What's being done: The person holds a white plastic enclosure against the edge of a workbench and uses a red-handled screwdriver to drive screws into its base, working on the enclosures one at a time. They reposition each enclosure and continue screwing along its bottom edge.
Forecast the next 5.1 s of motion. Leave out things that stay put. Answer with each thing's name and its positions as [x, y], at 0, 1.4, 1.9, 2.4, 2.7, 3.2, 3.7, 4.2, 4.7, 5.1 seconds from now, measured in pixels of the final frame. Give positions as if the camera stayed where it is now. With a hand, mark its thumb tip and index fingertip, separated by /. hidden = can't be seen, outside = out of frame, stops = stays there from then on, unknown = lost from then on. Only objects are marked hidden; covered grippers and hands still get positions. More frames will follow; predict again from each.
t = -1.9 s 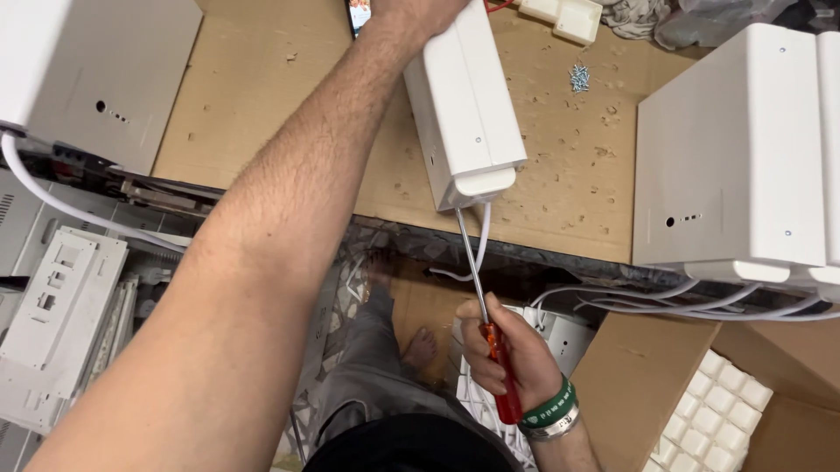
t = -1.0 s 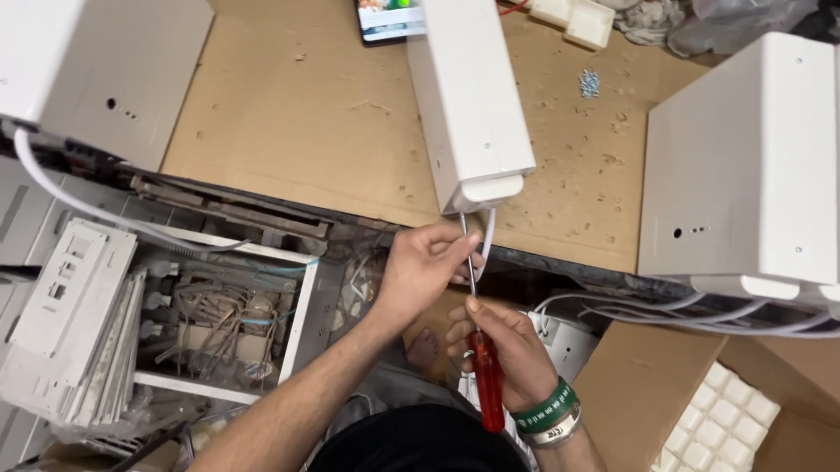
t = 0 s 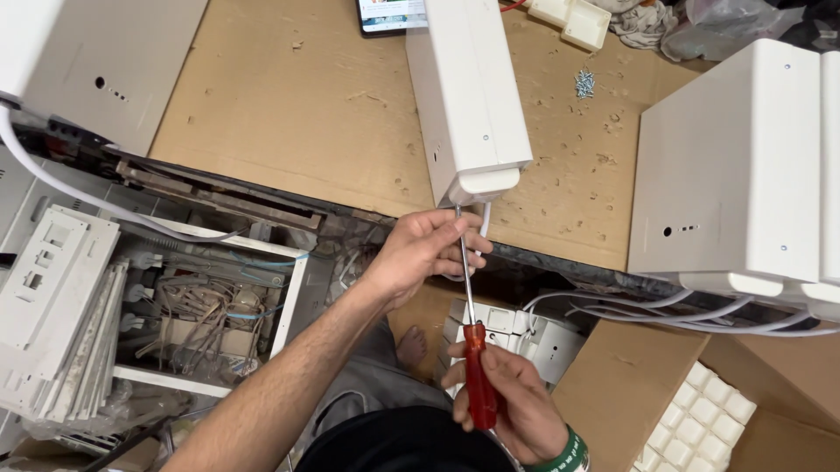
red-handled screwdriver: [474, 338] [483, 333] [486, 330] [479, 335] [482, 336] [476, 338] [496, 329] [479, 336] stops
left hand: [460, 220]/[476, 227] [462, 188]/[466, 199] [464, 187]/[470, 200] [466, 188]/[471, 199] [464, 188]/[470, 201] [461, 187]/[467, 195] [466, 185]/[472, 201] [464, 185]/[473, 202] [461, 182]/[472, 202] [456, 181]/[468, 199]
right hand: [494, 350]/[451, 344] [488, 349]/[488, 331] [487, 345]/[484, 333] [488, 343]/[474, 337] [507, 346]/[474, 342] [496, 335]/[471, 327] [480, 334]/[497, 308] [503, 353]/[450, 362] [497, 357]/[461, 354] [489, 355]/[482, 339]

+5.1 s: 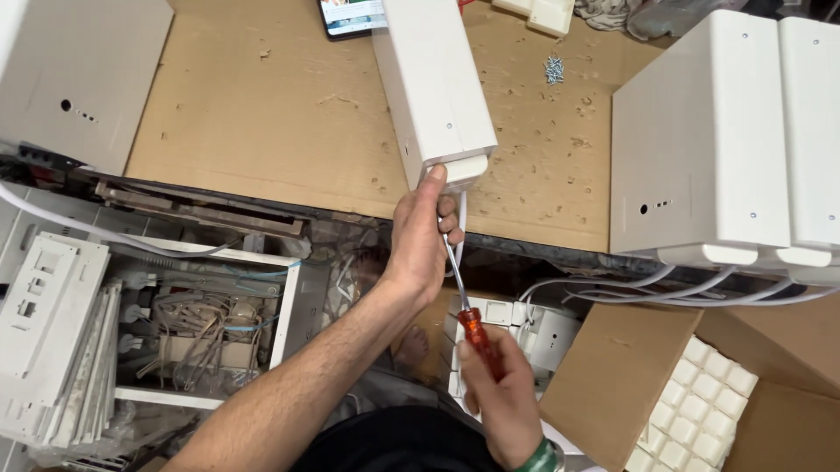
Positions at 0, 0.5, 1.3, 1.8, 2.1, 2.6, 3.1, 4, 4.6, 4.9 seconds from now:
red-handled screwdriver: [470, 320] [487, 333] [473, 315] [509, 303] [513, 301] [547, 307] [553, 302] [568, 303] [569, 294] [565, 294]
white plastic enclosure: [432, 84] [435, 82] [437, 80] [435, 43] stops
left hand: [437, 171]/[451, 189] [434, 169]/[454, 184] [438, 174]/[453, 189] [418, 177]/[440, 170] [418, 173]/[442, 157] [434, 173]/[454, 158] [450, 179]/[460, 164] stops
right hand: [479, 341]/[474, 326] [478, 350]/[484, 334] [489, 318]/[456, 325] [527, 304]/[494, 314] [528, 301]/[496, 316] [562, 304]/[529, 331] [549, 292]/[540, 306] [592, 302]/[556, 308] [588, 295]/[551, 304] [566, 310]/[568, 300]

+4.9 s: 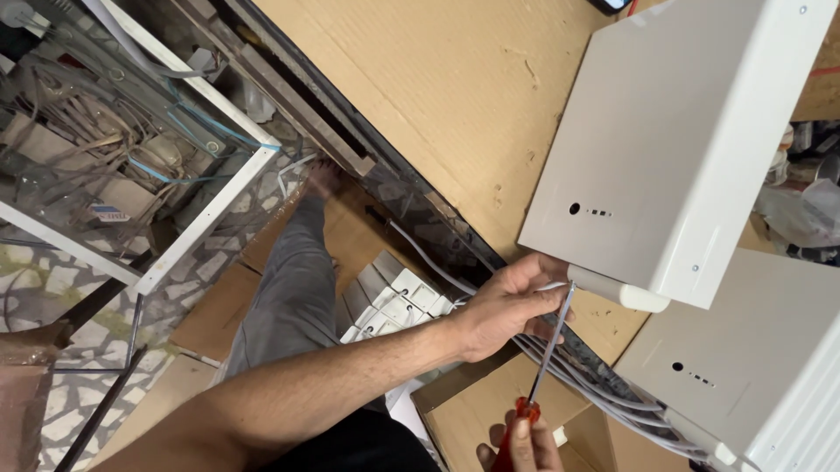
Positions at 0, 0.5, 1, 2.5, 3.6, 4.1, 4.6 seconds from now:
red-handled screwdriver: [529, 406] [521, 408] [533, 408] [499, 421] [710, 260] [682, 231] [649, 365]
left hand: [560, 293]/[573, 282] [568, 310]/[574, 283] [567, 311]/[576, 285] [551, 308]/[565, 310] [419, 248]/[420, 244] [422, 267]/[413, 262] [514, 343]/[513, 334]
right hand: [526, 426]/[524, 407] [517, 424]/[499, 405] [512, 421]/[530, 414] [500, 445]/[485, 424] [689, 255]/[682, 261] [672, 231]/[679, 232] [632, 339]/[618, 349]

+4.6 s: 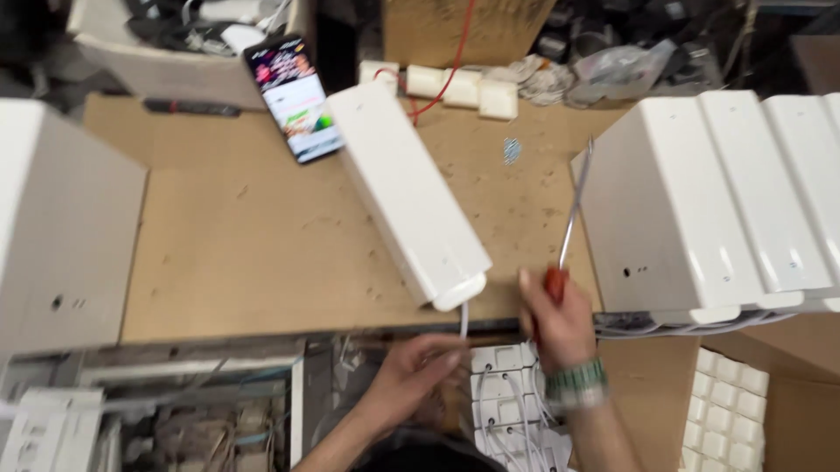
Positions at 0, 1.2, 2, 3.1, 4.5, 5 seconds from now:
red-handled screwdriver: [558, 273] outside [508, 462] [512, 407] [518, 378] [506, 390]
white plastic enclosure: [407, 194] [407, 194] [407, 194] [406, 191] [374, 193] [397, 196]
left hand: [451, 357]/[462, 347] [421, 403]/[438, 399] [431, 341]/[445, 335] [442, 297]/[449, 289] [425, 292]/[425, 288] [366, 199]/[338, 186]
right hand: [522, 271]/[528, 284] outside outside/[500, 455] [505, 425]/[502, 401] [518, 394]/[515, 373] [522, 397]/[516, 397]

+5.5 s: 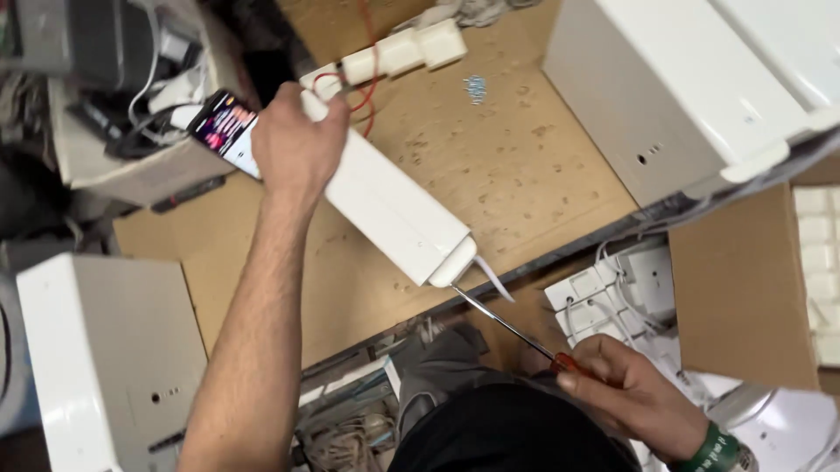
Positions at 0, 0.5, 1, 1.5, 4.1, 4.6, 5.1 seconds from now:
red-handled screwdriver: [559, 361] [578, 350] [581, 363] [566, 374] [536, 354] [542, 358] [541, 359]
white plastic enclosure: [387, 199] [394, 203] [385, 204] [380, 205] hidden hidden [356, 179]
left hand: [341, 95]/[309, 100] [338, 105]/[303, 107] [329, 109]/[299, 106] [327, 112]/[296, 110] unknown
right hand: [574, 364]/[571, 371] [592, 365]/[602, 361] [588, 373]/[590, 367] [579, 372]/[582, 379] [537, 367]/[533, 364] [553, 376]/[540, 359] [552, 359]/[546, 362]

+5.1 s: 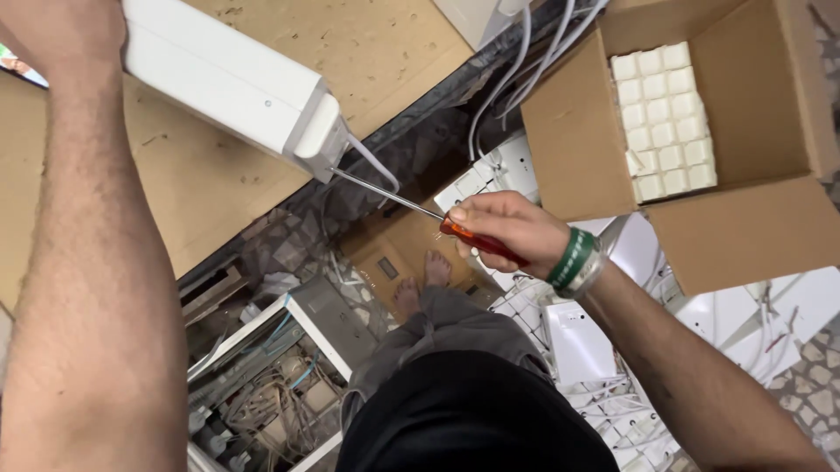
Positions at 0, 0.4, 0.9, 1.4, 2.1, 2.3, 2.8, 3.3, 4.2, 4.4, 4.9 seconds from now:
red-handled screwdriver: [449, 224] [456, 223] [446, 234] [429, 245] [433, 243] [429, 239] [418, 236] [416, 242] [418, 240] [425, 241] [435, 244]
white plastic enclosure: [223, 76] [238, 73] [230, 62] [210, 63] [214, 69] [213, 70] [212, 59] [217, 62] [226, 67] [244, 73] [256, 69]
right hand: [458, 220]/[454, 228] [460, 225]/[456, 230] [457, 224]/[459, 257] [436, 256]/[434, 261] [444, 233]/[442, 259] [445, 244]/[439, 247] [429, 239]/[423, 232] [425, 241]/[420, 251] [429, 250]/[422, 257] [433, 244]/[435, 241] [445, 237]/[443, 247]

